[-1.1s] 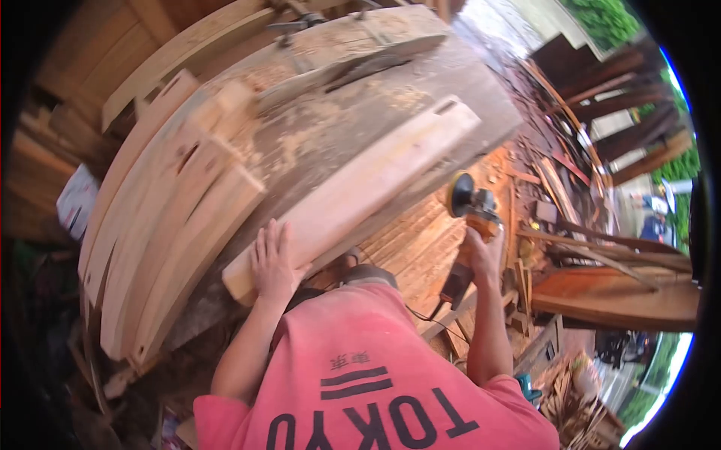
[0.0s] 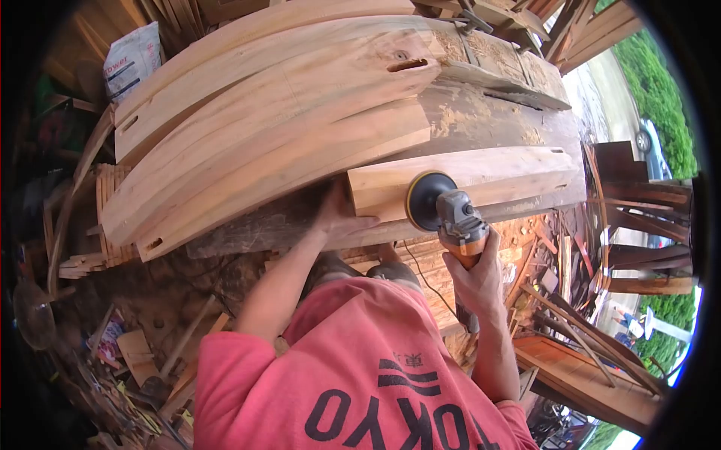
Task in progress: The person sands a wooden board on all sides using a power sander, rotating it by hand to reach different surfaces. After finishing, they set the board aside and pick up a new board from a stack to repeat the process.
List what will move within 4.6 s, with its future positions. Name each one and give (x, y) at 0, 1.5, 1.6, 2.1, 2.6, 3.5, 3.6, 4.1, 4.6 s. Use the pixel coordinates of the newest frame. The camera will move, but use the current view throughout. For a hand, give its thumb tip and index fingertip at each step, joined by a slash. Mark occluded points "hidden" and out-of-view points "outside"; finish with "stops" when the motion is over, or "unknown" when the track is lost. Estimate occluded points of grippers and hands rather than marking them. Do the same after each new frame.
orange and gray power sander: (462, 231) (416, 211) (435, 209) (497, 201) (555, 196) (533, 293) (529, 301) (523, 286) (512, 283)
pale slotted wooden board: (473, 180) (476, 181) (477, 182) (471, 184) (465, 190) (459, 198) (460, 200) (474, 193) (474, 193)
left hand: (378, 222)/(355, 170) (381, 220)/(362, 169) (379, 221)/(359, 169) (376, 222)/(360, 173) (371, 226)/(357, 179) (371, 234)/(357, 176) (373, 239)/(359, 176) (493, 304)/(507, 293) (501, 275)/(510, 247)
right hand: (449, 254)/(479, 226) (407, 232)/(439, 203) (424, 229)/(455, 204) (487, 219)/(513, 200) (548, 206)/(565, 203) (533, 293)/(531, 292) (531, 300)/(527, 297) (530, 282)/(523, 276) (526, 274)/(517, 272)

